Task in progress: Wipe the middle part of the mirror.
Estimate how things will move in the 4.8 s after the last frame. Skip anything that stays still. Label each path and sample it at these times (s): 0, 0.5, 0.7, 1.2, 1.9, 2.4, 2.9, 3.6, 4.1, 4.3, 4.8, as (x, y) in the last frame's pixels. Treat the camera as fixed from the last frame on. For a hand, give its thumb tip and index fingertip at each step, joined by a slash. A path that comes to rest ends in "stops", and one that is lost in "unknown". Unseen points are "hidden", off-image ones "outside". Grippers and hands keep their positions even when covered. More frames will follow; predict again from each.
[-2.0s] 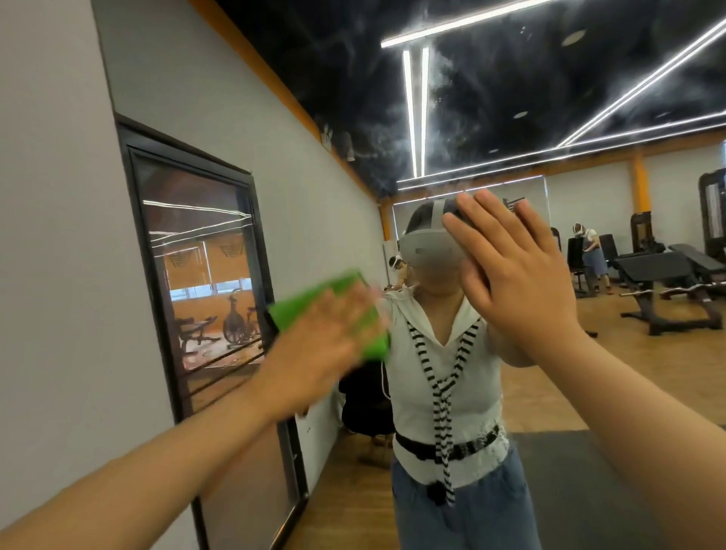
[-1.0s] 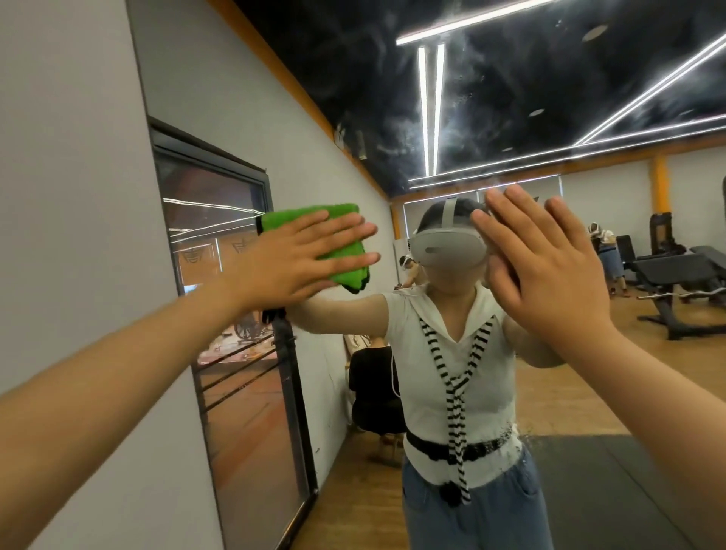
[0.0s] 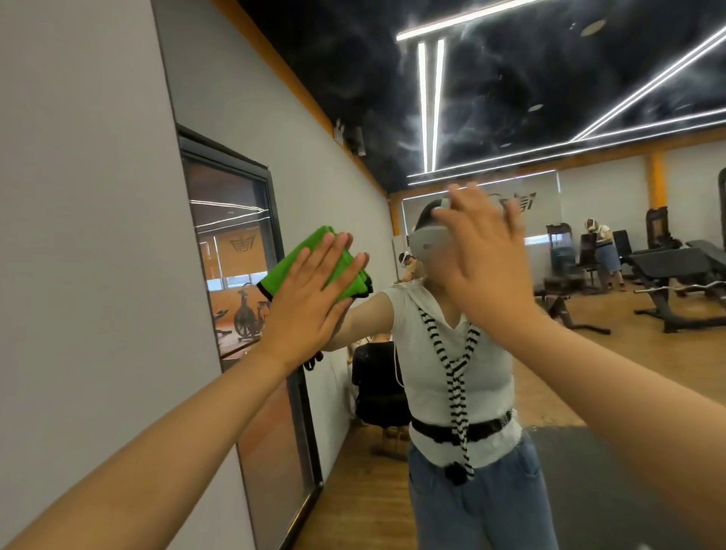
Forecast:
green cleaning cloth: (315, 270) (284, 220) (294, 216) (314, 310) (220, 285) (219, 247) (287, 198) (309, 172) (298, 305) (277, 341) (274, 386)
left hand: (352, 289)/(363, 244) (312, 238)/(327, 198) (328, 227)/(323, 177) (342, 328)/(358, 289) (241, 278)/(220, 238) (240, 234)/(220, 198) (322, 204)/(319, 158) (341, 176)/(337, 129) (333, 316)/(330, 272) (303, 356)/(315, 323) (304, 401)/(308, 370)
right hand: (441, 241)/(436, 209) (380, 282)/(364, 241) (382, 280)/(368, 242) (381, 281)/(368, 244) (381, 282)/(369, 244) (381, 283)/(368, 245) (382, 281)/(370, 243) (381, 283)/(368, 245) (382, 282)/(369, 245) (380, 283)/(369, 246) (345, 363)/(337, 326)

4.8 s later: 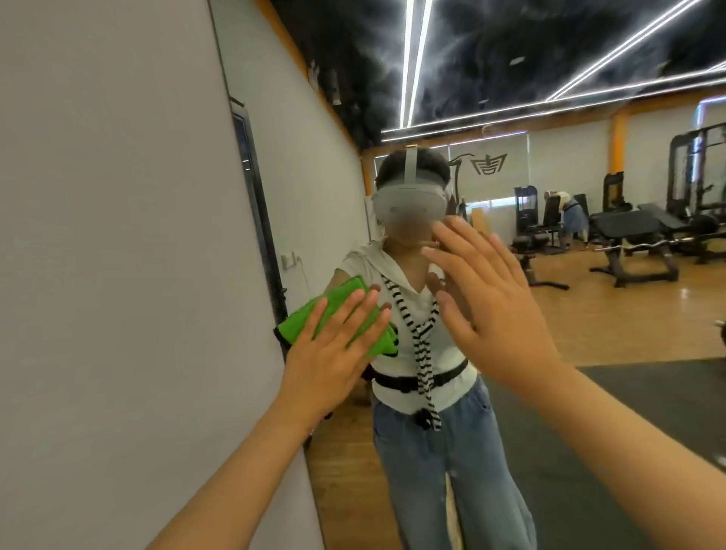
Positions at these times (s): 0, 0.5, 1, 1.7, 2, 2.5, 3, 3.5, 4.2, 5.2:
green cleaning cloth: (337, 321) (340, 357) (327, 361) (364, 385) (370, 388) (364, 389) (360, 283) (322, 261) (407, 325) (468, 322)
left hand: (369, 337)/(380, 301) (380, 375)/(370, 334) (353, 376)/(352, 338) (398, 434)/(393, 385) (345, 401)/(337, 363) (318, 411)/(311, 375) (319, 412)/(300, 377) (319, 409)/(296, 378) (324, 410)/(297, 380) (343, 412)/(298, 384)
right hand: (440, 287)/(425, 245) (501, 390)/(513, 345) (493, 395)/(505, 353) (371, 424)/(360, 395) (350, 418)/(347, 382) (325, 412)/(350, 363) (316, 301)/(347, 257) (284, 290)/(294, 243) (379, 353)/(388, 293) (442, 343)/(460, 287)

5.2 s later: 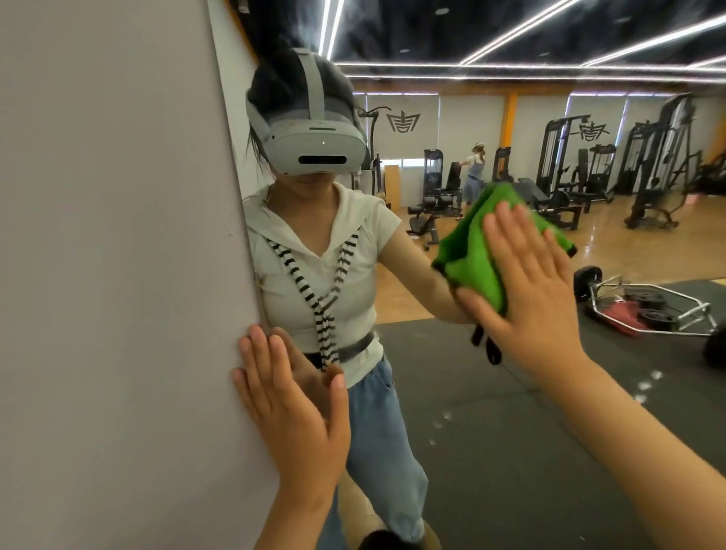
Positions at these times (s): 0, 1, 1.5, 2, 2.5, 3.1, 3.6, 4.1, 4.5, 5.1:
green cleaning cloth: (499, 249) (552, 253) (615, 236) (632, 239) (625, 271) (631, 330) (670, 300) (648, 282) (637, 265) outside
left hand: (332, 363)/(269, 333) (406, 362)/(373, 307) (473, 295)/(468, 245) (472, 294)/(467, 247) (548, 283)/(549, 233) (545, 276)/(557, 228) (551, 277)/(554, 229) (554, 279)/(558, 230) (566, 276)/(563, 229) (713, 256)/(706, 210)
right hand: (462, 275)/(493, 208) (520, 255)/(586, 210) (581, 236)/(642, 197) (603, 249)/(661, 210) (588, 282)/(628, 236) (603, 351)/(600, 313) (639, 320)/(643, 280) (610, 307)/(616, 259) (603, 285)/(618, 235) (703, 294)/(710, 254)

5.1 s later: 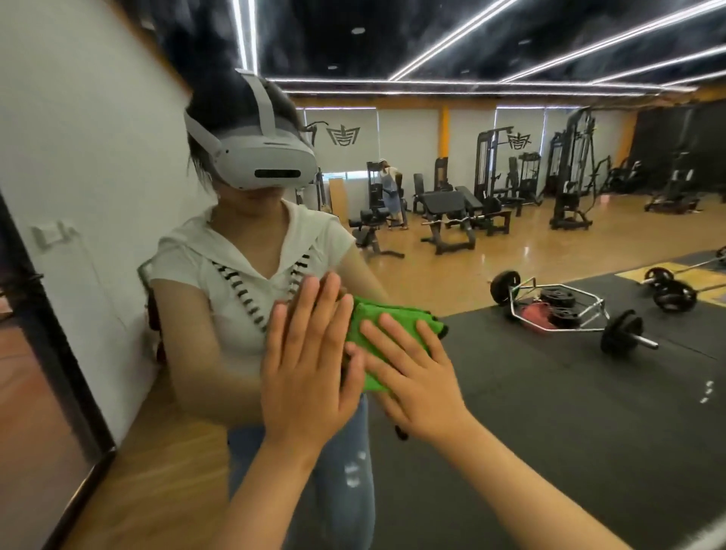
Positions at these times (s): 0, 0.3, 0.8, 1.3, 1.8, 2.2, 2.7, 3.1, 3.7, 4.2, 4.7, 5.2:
green cleaning cloth: (391, 344) (455, 280) (453, 260) (469, 264) (518, 242) (572, 256) (581, 267) (625, 233) (570, 271) (619, 254) (629, 310) (671, 212)
left hand: (349, 332)/(336, 280) (344, 333)/(333, 281) (349, 334)/(334, 282) (350, 336)/(337, 283) (467, 289)/(460, 236) (529, 272)/(525, 228) (524, 272)/(520, 228) (531, 274)/(525, 227) (536, 273)/(524, 226) (537, 266)/(522, 227) (606, 254)/(603, 211) (607, 260)/(603, 219)
right hand: (373, 366)/(357, 327) (423, 288)/(459, 243) (426, 272)/(456, 230) (441, 269)/(483, 227) (492, 254)/(516, 208) (546, 267)/(566, 228) (549, 283)/(563, 241) (598, 233)/(645, 201) (545, 298)/(551, 253) (586, 275)/(605, 231) (598, 319)/(589, 279) (642, 230)/(665, 191)

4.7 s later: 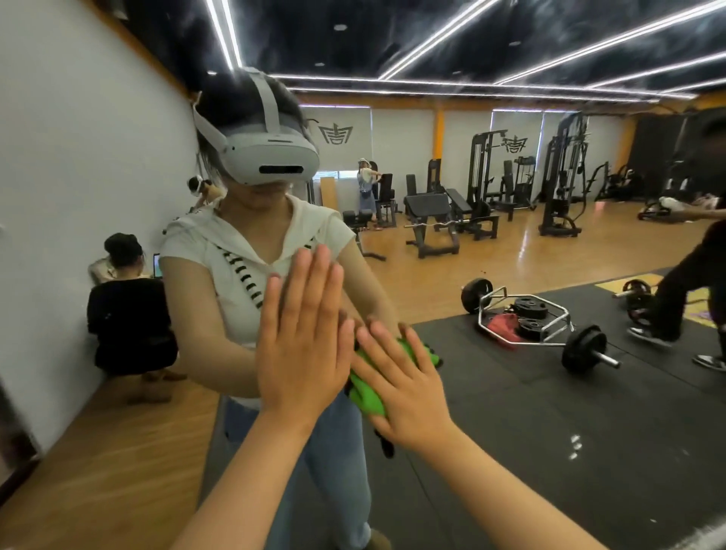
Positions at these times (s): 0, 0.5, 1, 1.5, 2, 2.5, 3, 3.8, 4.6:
green cleaning cloth: (389, 372) (441, 252) (453, 316) (475, 301) (520, 292) (542, 285) (560, 266) (562, 266) (598, 300)
left hand: (343, 305)/(330, 251) (348, 312)/(337, 261) (346, 311)/(338, 261) (346, 310)/(338, 262) (343, 308)/(335, 261) (355, 306)/(332, 261) (475, 291)/(478, 237) (501, 302)/(496, 257) (564, 290)/(563, 251)
right hand: (355, 381)/(343, 331) (408, 273)/(437, 225) (432, 332)/(421, 286) (459, 314)/(468, 259) (515, 306)/(542, 252) (535, 294)/(562, 245) (561, 277)/(593, 230) (556, 276)/(582, 229) (583, 314)/(577, 278)

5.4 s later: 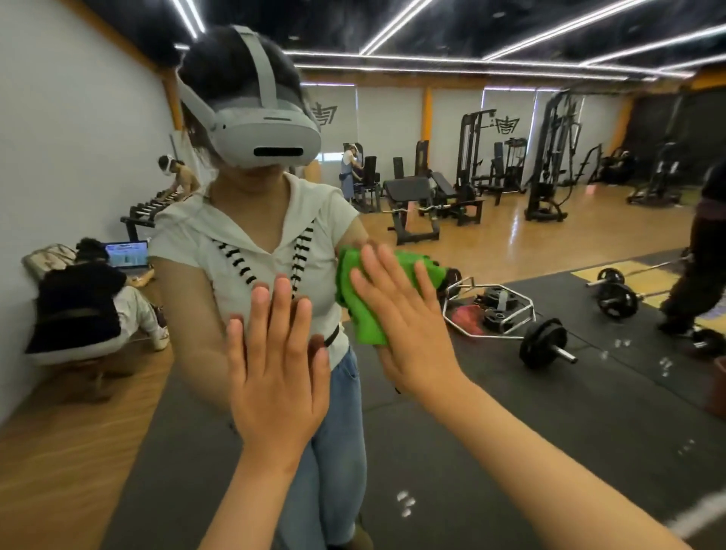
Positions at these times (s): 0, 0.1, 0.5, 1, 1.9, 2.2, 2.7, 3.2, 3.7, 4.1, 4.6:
green cleaning cloth: (388, 293) (406, 329) (410, 339) (484, 323) (495, 208) (481, 186) (492, 229) (550, 218) (574, 217) (568, 218) (565, 216)
left hand: (314, 336)/(291, 288) (313, 336)/(291, 289) (310, 336)/(291, 288) (437, 318)/(427, 268) (444, 310)/(432, 268) stops
right hand: (369, 307)/(360, 256) (401, 341)/(377, 303) (408, 363)/(385, 308) (476, 345)/(466, 293) (489, 223)/(492, 165) (469, 205)/(465, 145) (497, 241)/(482, 197) (552, 235)/(550, 180) (573, 222)/(557, 178) (557, 217)/(566, 166) (545, 208)/(556, 185)

